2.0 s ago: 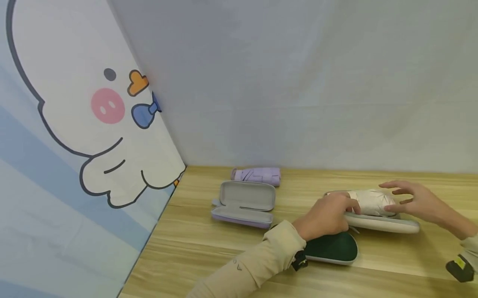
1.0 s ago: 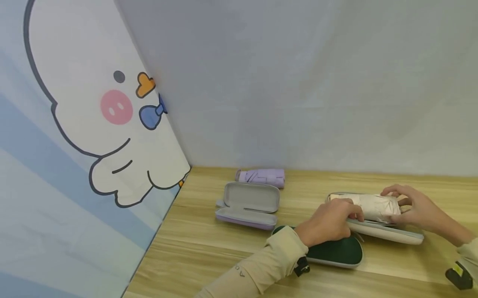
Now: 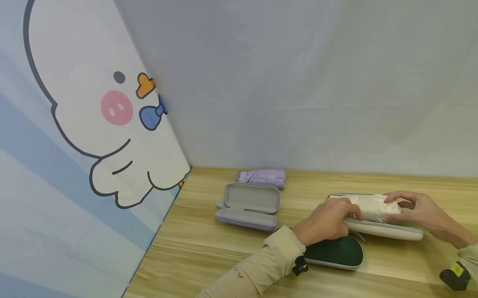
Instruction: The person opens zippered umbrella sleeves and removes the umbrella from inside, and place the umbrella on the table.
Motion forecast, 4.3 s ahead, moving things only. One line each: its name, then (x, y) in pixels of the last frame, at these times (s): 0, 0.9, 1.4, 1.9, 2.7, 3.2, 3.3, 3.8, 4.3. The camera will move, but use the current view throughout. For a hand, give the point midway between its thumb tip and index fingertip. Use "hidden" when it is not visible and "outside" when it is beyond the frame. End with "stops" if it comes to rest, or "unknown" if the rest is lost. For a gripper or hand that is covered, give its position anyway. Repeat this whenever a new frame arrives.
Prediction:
cream folded umbrella: (366, 207) (382, 182) (383, 169) (372, 175) (368, 177) stops
cream zippered case: (379, 227) (373, 214) (369, 212) stops
left hand: (343, 220) (338, 207) (336, 199) (337, 207) (336, 221) (334, 214) (330, 211) (306, 207) (295, 223)
right hand: (374, 205) (392, 183) (391, 170) (377, 175) (374, 178) (377, 177) (377, 174) (392, 167) (382, 185)

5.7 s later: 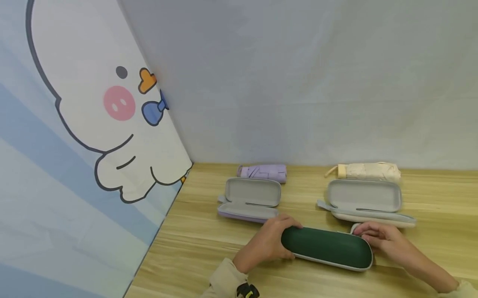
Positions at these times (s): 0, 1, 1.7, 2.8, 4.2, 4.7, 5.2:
right hand: (347, 229) (352, 236) (359, 238) (366, 248) (369, 258) (367, 263) (365, 269)

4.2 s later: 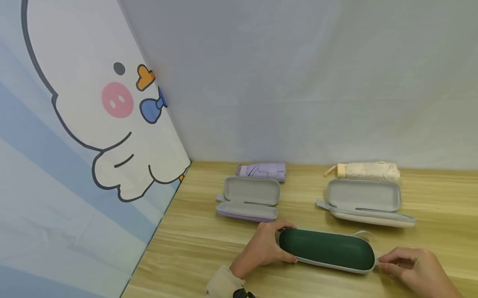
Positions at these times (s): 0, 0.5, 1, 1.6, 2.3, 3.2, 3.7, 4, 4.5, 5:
right hand: (368, 257) (366, 263) (364, 269) (360, 272) (355, 273) (342, 273) (332, 269) (329, 269) (325, 269) (317, 267)

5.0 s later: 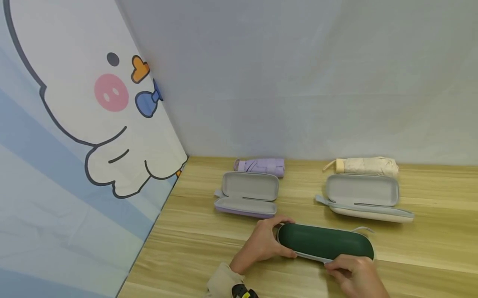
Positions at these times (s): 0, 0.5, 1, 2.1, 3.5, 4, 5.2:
dark green zippered case: (326, 244) (326, 243) (326, 244) (325, 245) (312, 252) (312, 256) (318, 261)
left hand: (291, 233) (291, 233) (291, 233) (290, 233) (303, 247) (303, 253) (285, 238)
right hand: (317, 262) (310, 260) (306, 259) (295, 256) (307, 276) (316, 279) (336, 246)

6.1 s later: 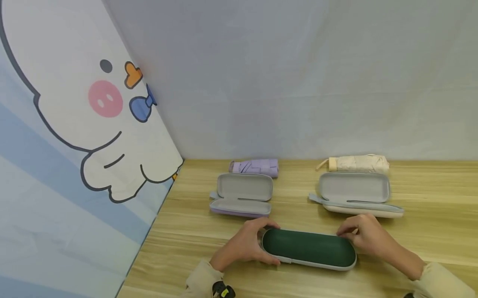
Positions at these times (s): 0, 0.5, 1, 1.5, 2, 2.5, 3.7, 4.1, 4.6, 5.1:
right hand: (331, 229) (333, 230) (342, 233) (348, 238) (349, 246) (349, 254) (335, 265) (322, 265) (311, 264) (304, 263)

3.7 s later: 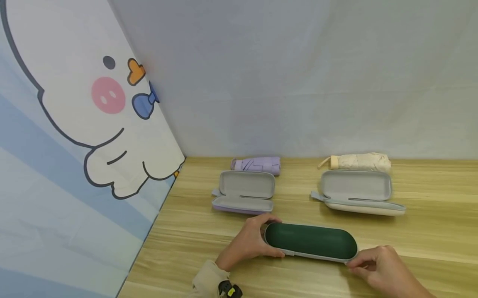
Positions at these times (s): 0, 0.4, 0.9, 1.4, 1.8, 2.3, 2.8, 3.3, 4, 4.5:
dark green zippered case: (311, 242) (310, 242) (310, 243) (310, 242) (310, 242) (310, 242) (310, 241) (311, 241) (314, 254) (315, 262)
left hand: (278, 232) (278, 232) (277, 233) (278, 233) (278, 233) (278, 233) (278, 231) (280, 232) (274, 246) (272, 252)
right hand: (337, 262) (324, 262) (313, 261) (307, 260) (297, 258) (289, 256) (288, 255) (297, 244) (328, 232) (316, 237)

